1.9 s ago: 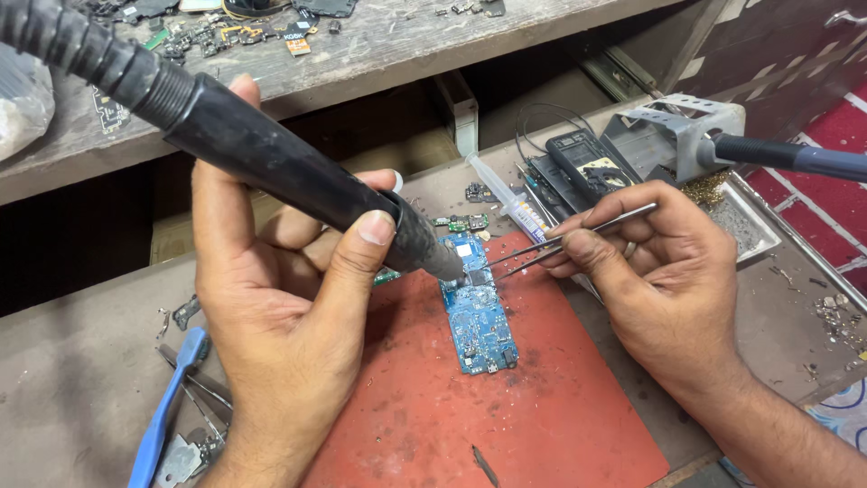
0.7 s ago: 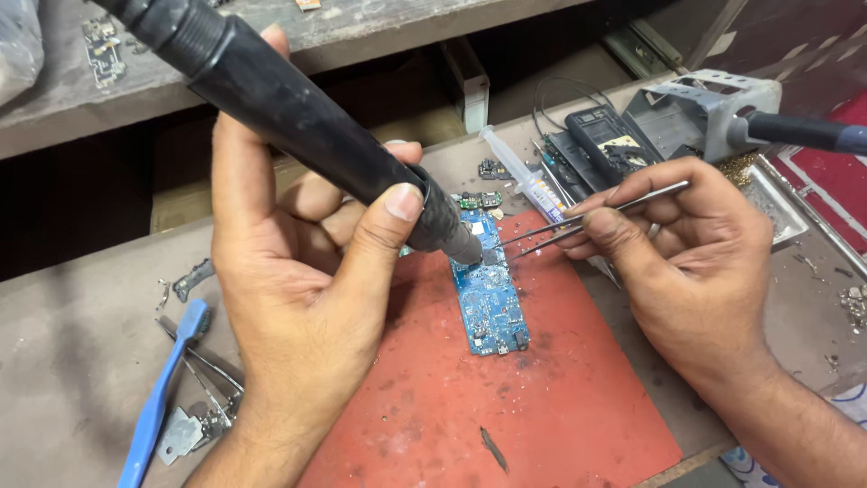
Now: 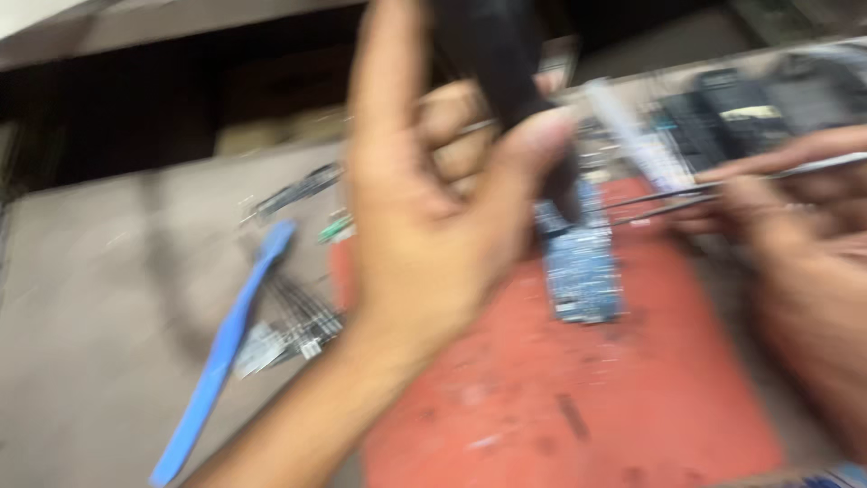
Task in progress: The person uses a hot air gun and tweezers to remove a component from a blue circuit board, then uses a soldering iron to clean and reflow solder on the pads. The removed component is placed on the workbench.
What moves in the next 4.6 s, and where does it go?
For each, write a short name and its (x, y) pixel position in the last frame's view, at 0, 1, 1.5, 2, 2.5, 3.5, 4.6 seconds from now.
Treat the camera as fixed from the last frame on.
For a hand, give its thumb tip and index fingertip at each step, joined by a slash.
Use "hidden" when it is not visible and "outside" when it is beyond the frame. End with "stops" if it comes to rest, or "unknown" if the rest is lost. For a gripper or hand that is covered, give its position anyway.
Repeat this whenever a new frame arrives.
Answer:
black hot air gun: (504, 70) hidden hidden hidden (505, 112) (476, 101) (461, 107)
metal tweezers: (725, 187) hidden hidden hidden (721, 205) (706, 204) (705, 203)
left hand: (558, 115)/outside (480, 132)/(423, 113) (482, 123)/(444, 110) (505, 130)/(477, 109) (531, 149)/(475, 58) (519, 140)/(379, 3) (517, 140)/(361, 1)
right hand: (732, 193)/(751, 184) (606, 304)/(614, 309) (609, 302)/(616, 309) (629, 282)/(632, 291) (747, 198)/(726, 213) (718, 195)/(749, 181) (711, 193)/(742, 176)

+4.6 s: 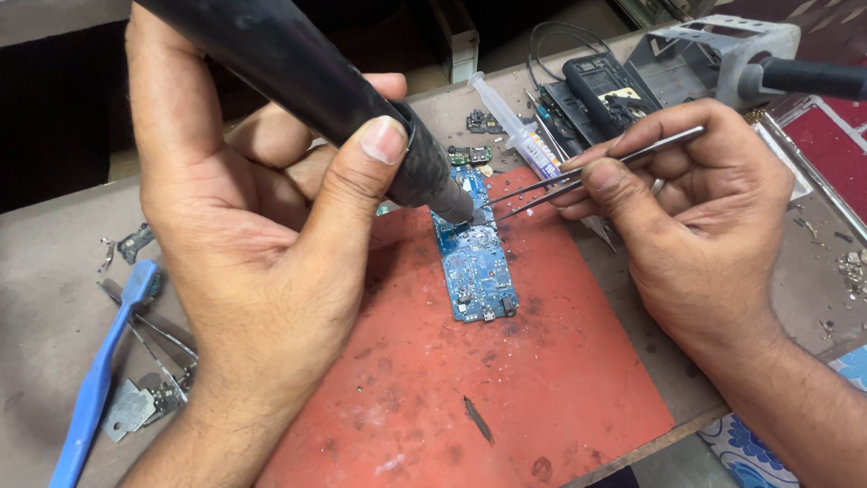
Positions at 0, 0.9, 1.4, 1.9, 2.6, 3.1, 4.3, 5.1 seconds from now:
black hot air gun: (320, 92) (313, 89) (307, 87) (310, 88) (301, 82) (302, 82) (302, 92) (306, 86)

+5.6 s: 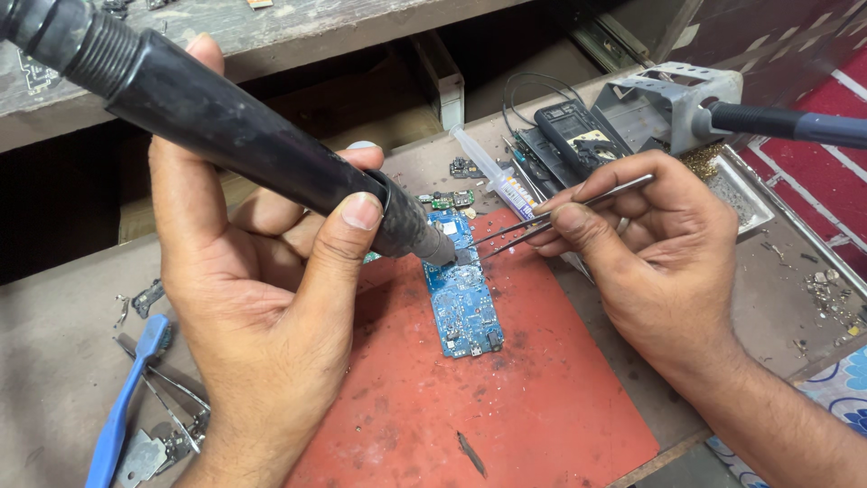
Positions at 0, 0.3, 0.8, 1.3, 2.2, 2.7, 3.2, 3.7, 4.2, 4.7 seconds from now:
black hot air gun: (289, 163) (293, 163) (308, 173) (309, 175) (310, 173) (302, 169) (304, 170) (306, 172) (307, 174) (300, 171)
left hand: (365, 198)/(187, 66) (369, 202)/(191, 64) (380, 207)/(204, 78) (385, 210)/(212, 79) (382, 211)/(218, 77) (377, 207)/(208, 75) unknown

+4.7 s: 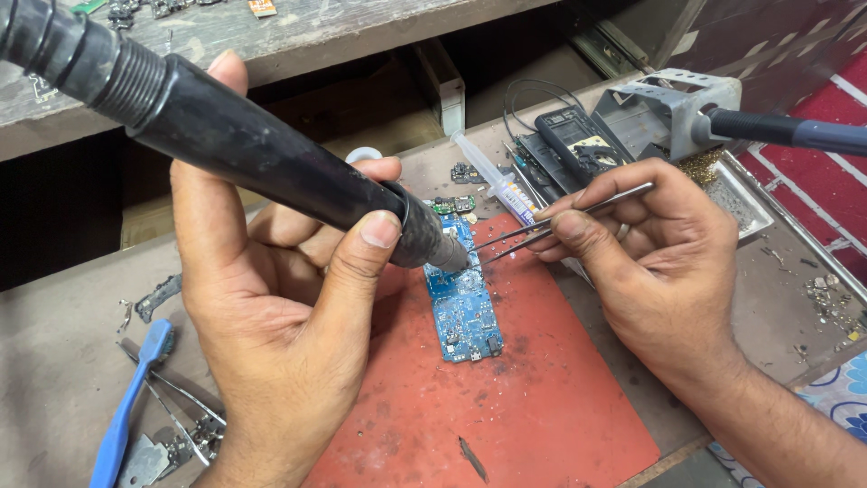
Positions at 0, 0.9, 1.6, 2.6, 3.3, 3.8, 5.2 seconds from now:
black hot air gun: (306, 179) (280, 165) (290, 171) (289, 172) (290, 177) (284, 183) (286, 169)
left hand: (379, 218)/(211, 84) (365, 202)/(186, 74) (369, 209)/(195, 82) (369, 209)/(194, 80) (369, 211)/(198, 84) (367, 212)/(187, 88) (364, 210)/(184, 75)
right hand: (567, 215)/(579, 199) (572, 217)/(584, 200) (574, 218)/(585, 198) (572, 216)/(582, 180) (577, 214)/(589, 177) (582, 214)/(596, 180) (568, 215)/(573, 199)

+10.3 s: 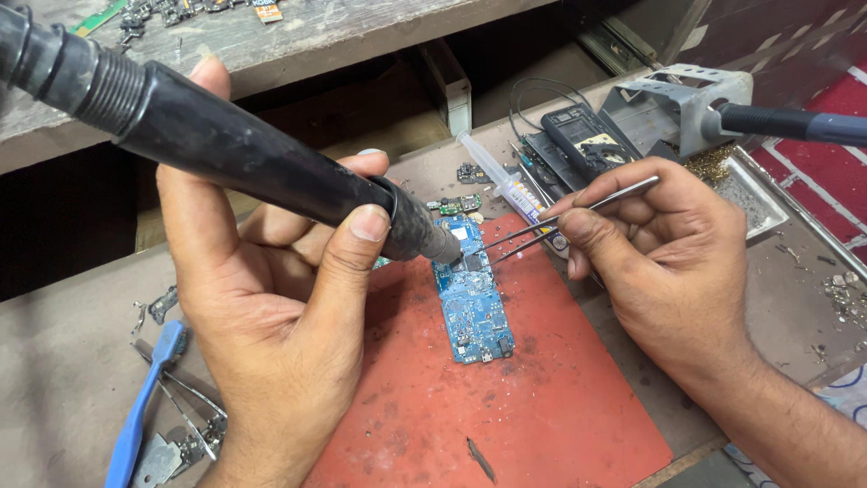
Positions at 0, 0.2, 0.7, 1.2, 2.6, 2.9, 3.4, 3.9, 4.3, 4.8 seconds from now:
right hand: (573, 214)/(582, 203) (572, 213)/(583, 202) (573, 213)/(584, 201) (574, 213)/(582, 201) (582, 211)/(589, 183) (579, 210)/(585, 172) (577, 208)/(582, 173) (576, 209)/(580, 181) (577, 209)/(586, 195) (576, 207)/(586, 196)

